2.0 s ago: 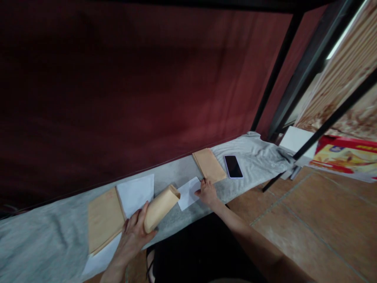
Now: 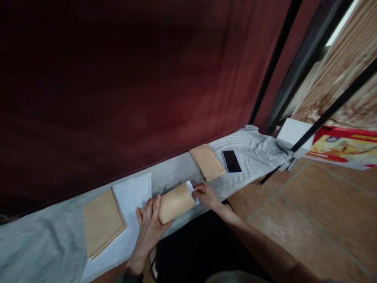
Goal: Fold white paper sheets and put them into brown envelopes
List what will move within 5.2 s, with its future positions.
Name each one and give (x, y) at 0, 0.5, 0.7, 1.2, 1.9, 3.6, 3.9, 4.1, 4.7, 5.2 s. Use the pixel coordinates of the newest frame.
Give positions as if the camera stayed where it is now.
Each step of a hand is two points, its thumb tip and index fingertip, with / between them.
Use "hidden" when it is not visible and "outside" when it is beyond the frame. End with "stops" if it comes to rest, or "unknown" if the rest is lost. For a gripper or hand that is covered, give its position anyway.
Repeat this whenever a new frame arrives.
brown envelope: (172, 205) (176, 204) (176, 205) (180, 203) (180, 203) (176, 191) (177, 185) (178, 184) (178, 185) (178, 188)
left hand: (168, 218)/(158, 197) (171, 217)/(165, 196) (172, 218)/(167, 195) (175, 218)/(173, 195) (176, 218)/(173, 196) (190, 203)/(187, 197) (188, 199)/(184, 196) (182, 200)/(178, 195) (173, 196)/(169, 189) (183, 173)/(182, 165)

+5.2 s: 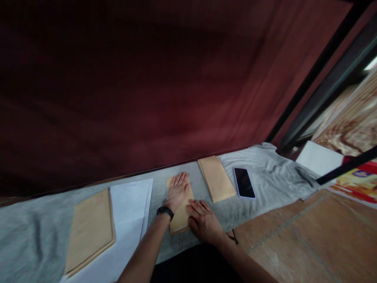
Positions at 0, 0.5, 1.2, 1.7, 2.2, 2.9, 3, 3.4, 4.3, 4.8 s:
left hand: (188, 185)/(188, 175) (189, 194)/(191, 183) (190, 221)/(191, 204) (188, 234)/(190, 216) (187, 233)/(191, 217) (187, 233)/(190, 219) (186, 233)/(189, 219) (182, 242)/(186, 228) (187, 221)/(189, 205) (181, 233)/(185, 223)
right hand: (191, 221)/(186, 209) (191, 221)/(187, 209) (195, 219)/(188, 212) (190, 210)/(185, 202) (184, 189)/(183, 179) (193, 222)/(190, 208) (194, 225)/(190, 211) (196, 234)/(190, 223) (196, 234)/(190, 224) (197, 225)/(193, 224)

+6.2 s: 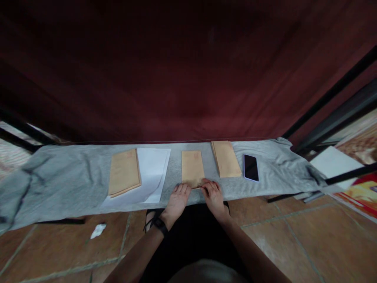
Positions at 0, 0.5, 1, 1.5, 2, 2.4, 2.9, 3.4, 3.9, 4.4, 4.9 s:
left hand: (185, 194)/(192, 190) (188, 187)/(189, 188) (187, 186)/(188, 188) (183, 187)/(187, 187) (197, 200)/(201, 188) (191, 199)/(191, 187) (187, 200)/(190, 188) (195, 192)/(197, 182) (199, 171)/(201, 163) (200, 161)/(201, 154) (197, 186)/(200, 175)
right hand: (203, 189)/(201, 189) (202, 186)/(202, 186) (189, 199)/(188, 187) (202, 195)/(198, 186) (202, 195)/(199, 186) (202, 195)/(199, 186) (191, 198)/(190, 187) (198, 197)/(196, 187) stops

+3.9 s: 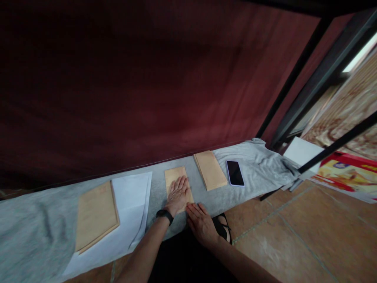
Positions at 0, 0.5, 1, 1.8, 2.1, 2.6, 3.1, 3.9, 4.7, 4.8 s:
left hand: (187, 189)/(188, 180) (186, 178)/(185, 170) (186, 208)/(187, 194) (172, 209)/(167, 198) (175, 207)/(173, 200) (183, 203)/(177, 199) (173, 208)/(173, 198) (182, 214)/(186, 199) (186, 201)/(190, 190) (186, 197)/(188, 186)
right hand: (188, 220)/(184, 209) (189, 220)/(183, 209) (189, 220)/(184, 209) (189, 219)/(184, 209) (186, 216)/(183, 206) (191, 198)/(190, 205) (190, 211)/(186, 208) (191, 221)/(185, 209) stops

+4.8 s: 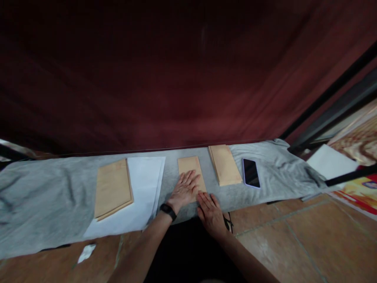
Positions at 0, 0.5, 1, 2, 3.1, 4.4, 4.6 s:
left hand: (196, 187)/(200, 177) (195, 174)/(196, 164) (195, 172)/(196, 161) (197, 170)/(201, 163) (198, 215)/(199, 194) (187, 221)/(189, 203) (188, 221)/(190, 202)

